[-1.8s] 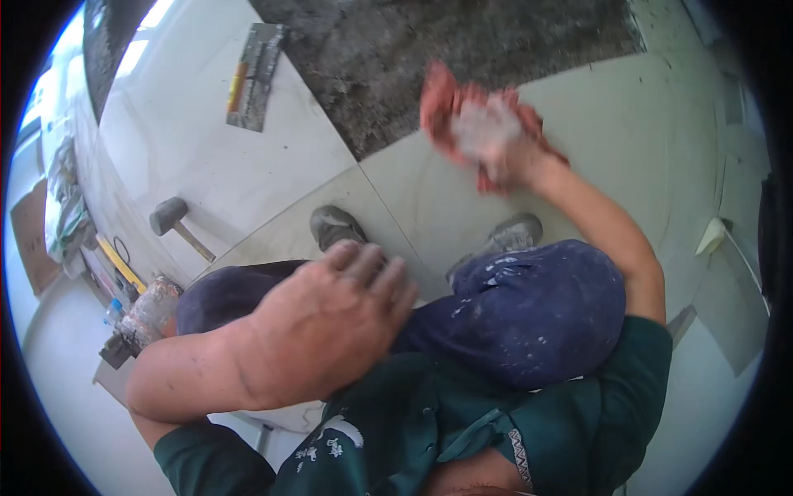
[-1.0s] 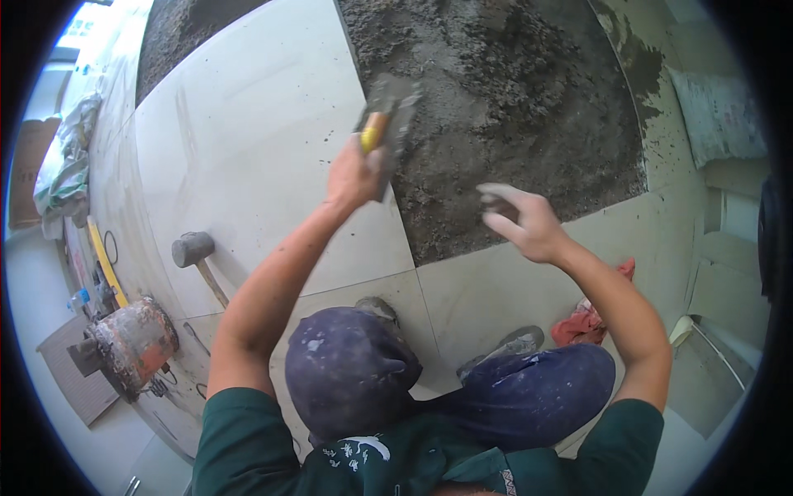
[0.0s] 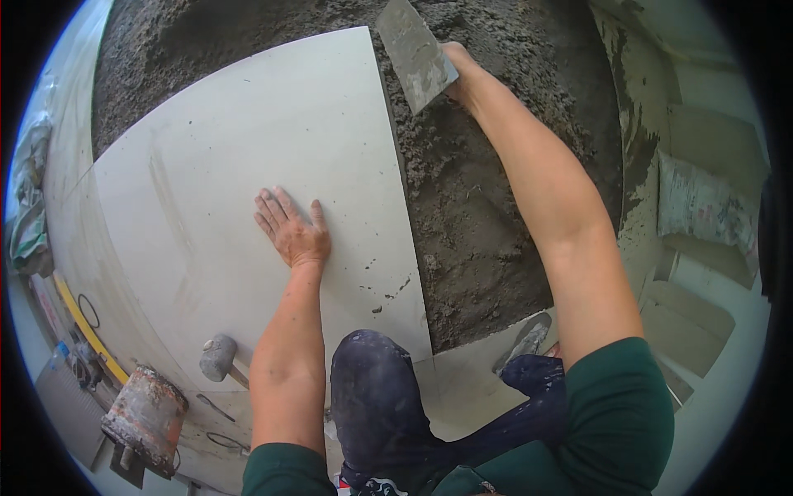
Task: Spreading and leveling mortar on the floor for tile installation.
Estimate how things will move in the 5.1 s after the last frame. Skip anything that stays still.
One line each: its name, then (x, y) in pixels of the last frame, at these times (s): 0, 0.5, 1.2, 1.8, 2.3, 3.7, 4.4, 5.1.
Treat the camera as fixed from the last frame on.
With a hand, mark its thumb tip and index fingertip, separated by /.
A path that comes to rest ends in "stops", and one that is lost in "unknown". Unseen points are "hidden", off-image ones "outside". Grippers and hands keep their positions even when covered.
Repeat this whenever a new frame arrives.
steel trowel with yellow handle: (416, 55) (445, 153) (481, 314) (553, 235) (424, 104) (554, 209) (481, 275) (516, 282)
left hand: (313, 202)/(273, 188) (327, 190)/(286, 175) (313, 235)/(288, 206) (417, 252)/(407, 230) (339, 216)/(311, 202) (340, 209)/(307, 193) (310, 214)/(284, 191) (411, 344)/(412, 316)
right hand: (419, 32)/(407, 50) (450, 137)/(437, 152) (491, 301)/(494, 310) (564, 221)/(567, 225) (431, 89)/(415, 96) (556, 214)/(556, 207) (500, 282)/(494, 279) (521, 297)/(525, 285)

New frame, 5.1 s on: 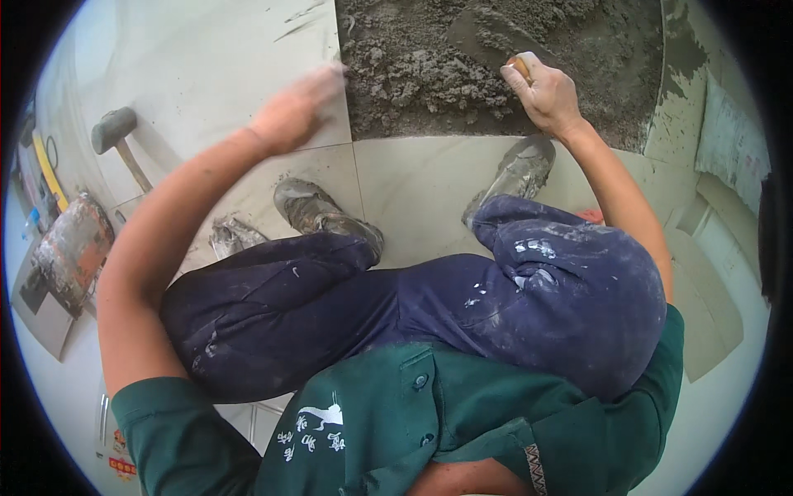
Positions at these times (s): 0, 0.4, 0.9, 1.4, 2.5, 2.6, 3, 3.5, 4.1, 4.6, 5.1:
steel trowel with yellow handle: (498, 52) (480, 60) (411, 121) (530, 59) outside outside outside outside outside outside hidden
left hand: (327, 120)/(335, 80) (282, 88)/(274, 31) (282, 92)/(284, 23) (283, 88)/(278, 28) (307, 73)/(274, 20) (305, 78)/(274, 24) (319, 71)/(283, 22) outside outside outside outside
right hand: (504, 72)/(515, 68) (488, 90)/(498, 83) (413, 139)/(433, 128) (525, 75)/(535, 80) outside/(572, 2) outside outside outside unknown

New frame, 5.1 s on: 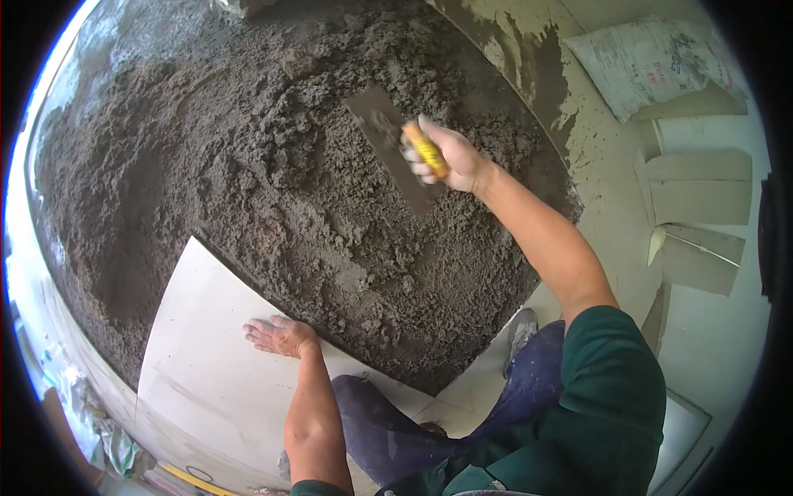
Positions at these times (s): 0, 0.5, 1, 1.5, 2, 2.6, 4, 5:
steel trowel with yellow handle: (396, 149) (425, 77) (397, 48) (470, 42) (369, 23) (454, 118) (297, 168) (267, 126)
right hand: (420, 116)/(406, 139) (406, 35)/(408, 42) (374, 56)/(387, 71) (452, 39)/(462, 45) (356, 40)/(353, 39) (442, 115)/(451, 133) (301, 200)/(314, 181) (251, 149)/(277, 145)

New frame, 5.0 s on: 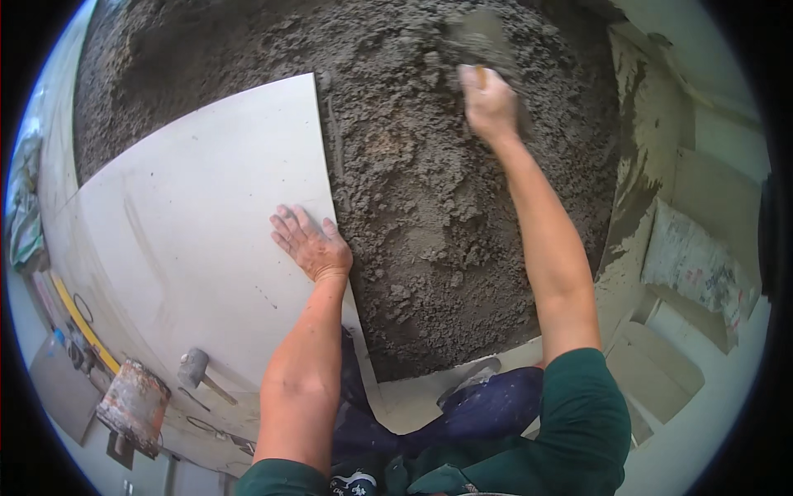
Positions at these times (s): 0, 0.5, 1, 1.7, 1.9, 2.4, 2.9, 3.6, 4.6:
steel trowel with yellow handle: (487, 64) (438, 108) (480, 85) (496, 160) (420, 219) (389, 70) (414, 92) (443, 48) (478, 96)
right hand: (461, 66)/(469, 83) (429, 146)/(438, 135) (456, 100)/(464, 99) (465, 164)/(478, 159) (412, 257)/(428, 247) (390, 88)/(418, 96) (400, 105)/(421, 115) (422, 49)/(440, 61) (444, 113)/(461, 112)

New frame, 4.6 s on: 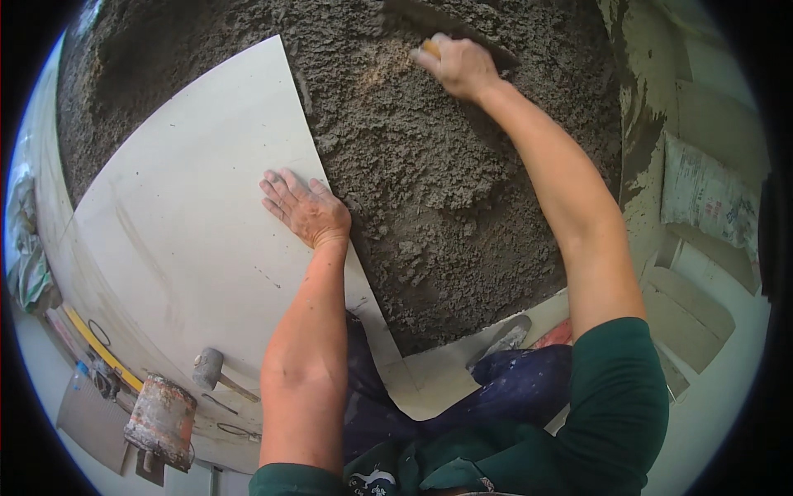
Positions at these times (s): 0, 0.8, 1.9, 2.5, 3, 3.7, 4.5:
steel trowel with yellow handle: (446, 32) (436, 98) (415, 25) (429, 137) (330, 5) (467, 148) (472, 194)
left hand: (313, 181)/(280, 168) (307, 182)/(275, 170) (312, 183)/(278, 171) (310, 180)/(278, 168) (317, 187)/(284, 174) (312, 177)/(279, 166) (297, 190)/(271, 169)
right hand: (414, 53)/(433, 53) (436, 144)/(455, 131) (406, 48)/(421, 43) (416, 182)/(438, 167) (317, 26)/(352, 34) (464, 166)/(471, 185) (455, 218)/(451, 227)

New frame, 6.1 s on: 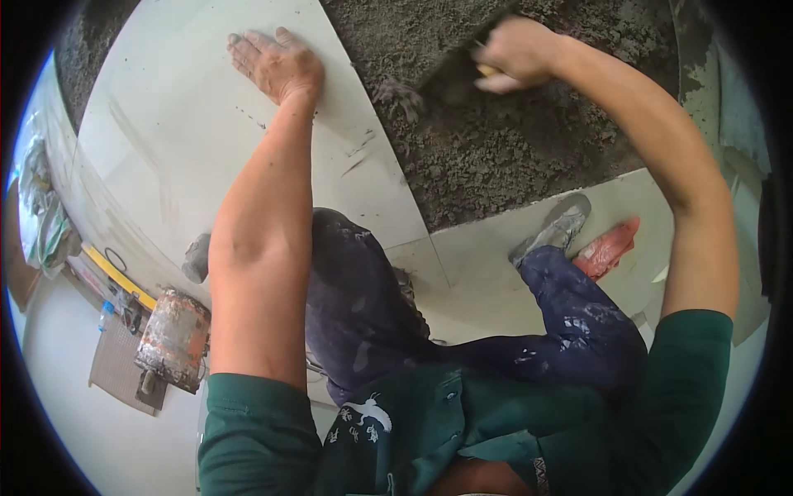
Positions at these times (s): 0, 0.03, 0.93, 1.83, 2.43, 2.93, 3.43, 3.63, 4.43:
steel trowel with yellow handle: (466, 64) (484, 71) (628, 127) outside (667, 55) (665, 120) (643, 147) (641, 91) hidden
left hand: (288, 23)/(248, 28) (285, 25)/(246, 29) (284, 18)/(252, 17) (265, 44)/(234, 45) (278, 33)/(248, 35) (271, 37)/(242, 40) (255, 48)/(239, 22) outside/(217, 8) (289, 7)/(238, 17)
right hand: (488, 77)/(507, 59) (508, 93)/(526, 75) (610, 121)/(603, 143) outside (667, 36)/(654, 49) (669, 101)/(656, 109) (647, 138)/(630, 139) (647, 100)/(634, 96) unknown

